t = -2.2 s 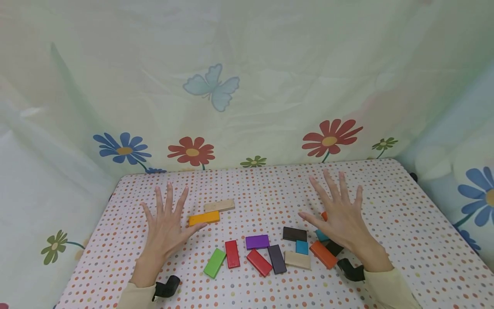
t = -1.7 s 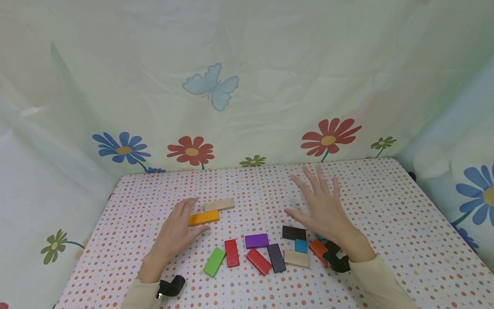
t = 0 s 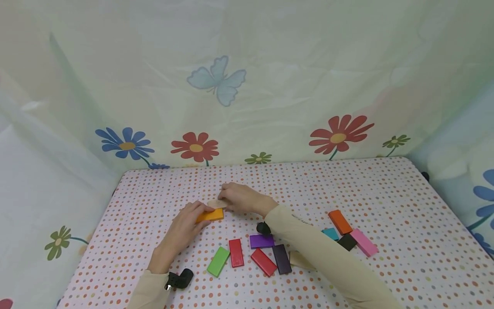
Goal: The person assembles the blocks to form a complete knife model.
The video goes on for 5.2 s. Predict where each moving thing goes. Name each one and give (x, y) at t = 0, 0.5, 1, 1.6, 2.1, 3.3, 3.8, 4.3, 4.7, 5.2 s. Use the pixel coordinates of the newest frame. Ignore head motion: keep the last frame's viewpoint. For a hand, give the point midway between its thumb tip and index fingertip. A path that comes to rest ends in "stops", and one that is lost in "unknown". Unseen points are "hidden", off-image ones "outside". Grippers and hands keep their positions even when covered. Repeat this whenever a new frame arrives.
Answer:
yellow-orange block: (208, 215) (209, 215) (214, 210) (218, 205) stops
long beige wooden block: (222, 203) (236, 202) (256, 201) (255, 201) (247, 202) stops
left hand: (223, 217) (224, 216) (230, 211) (234, 206) stops
right hand: (232, 205) (247, 203) (267, 201) (266, 201) (257, 202) (255, 203) (253, 204) (265, 237) (268, 244) (266, 244)

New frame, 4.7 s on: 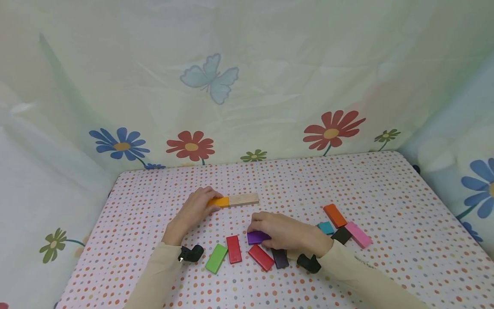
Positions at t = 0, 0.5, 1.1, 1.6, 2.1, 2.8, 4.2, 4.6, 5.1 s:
purple block: (259, 237) (259, 236) (262, 231) (269, 208) (271, 195) stops
right hand: (265, 240) (263, 239) (266, 234) (274, 210) (277, 197) (274, 197) (273, 198) (271, 205) (271, 239)

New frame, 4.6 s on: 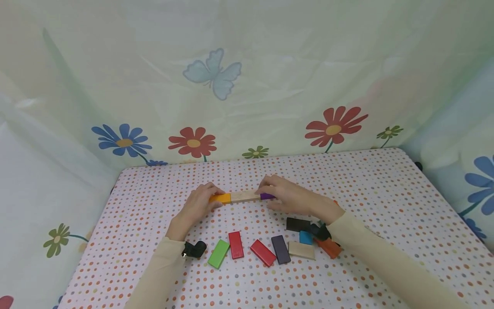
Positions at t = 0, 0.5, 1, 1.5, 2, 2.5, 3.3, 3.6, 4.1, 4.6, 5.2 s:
dark brown block: (280, 250) (280, 250) (281, 250) (281, 250) (281, 250) (280, 248) (274, 246) (276, 229) (288, 191) stops
right hand: (273, 202) (273, 235) (284, 245) (289, 249) (289, 248) (290, 245) (282, 249) (283, 233) (295, 194) stops

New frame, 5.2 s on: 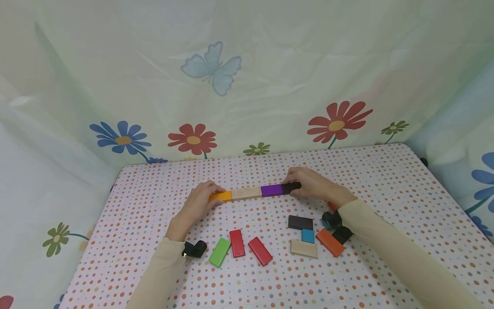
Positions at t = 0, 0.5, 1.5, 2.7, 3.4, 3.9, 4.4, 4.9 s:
dark brown block: (300, 222) (300, 222) (300, 222) (300, 219) (316, 188) (313, 184) stops
right hand: (298, 190) (298, 189) (297, 217) (303, 220) (320, 191) (317, 187) stops

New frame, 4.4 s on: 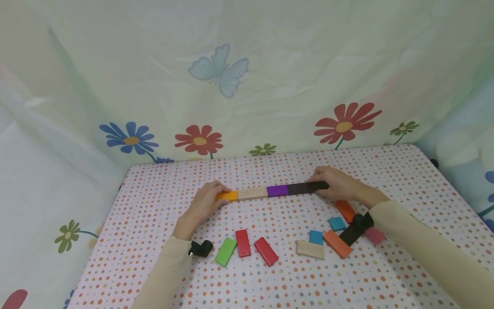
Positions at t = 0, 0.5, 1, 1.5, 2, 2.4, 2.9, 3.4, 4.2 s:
right hand: (322, 188) (322, 189) (320, 184) (326, 190) (323, 189) (322, 187) (307, 218) (304, 252) (302, 249)

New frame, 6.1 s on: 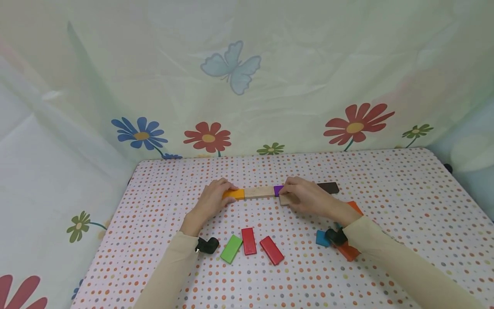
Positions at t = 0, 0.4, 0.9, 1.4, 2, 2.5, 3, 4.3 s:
red block: (272, 251) (272, 251) (272, 251) (272, 251) (272, 251) (272, 251) (271, 250) (271, 202)
right hand: (296, 201) (296, 202) (296, 202) (296, 202) (296, 202) (292, 205) (273, 244) (277, 205)

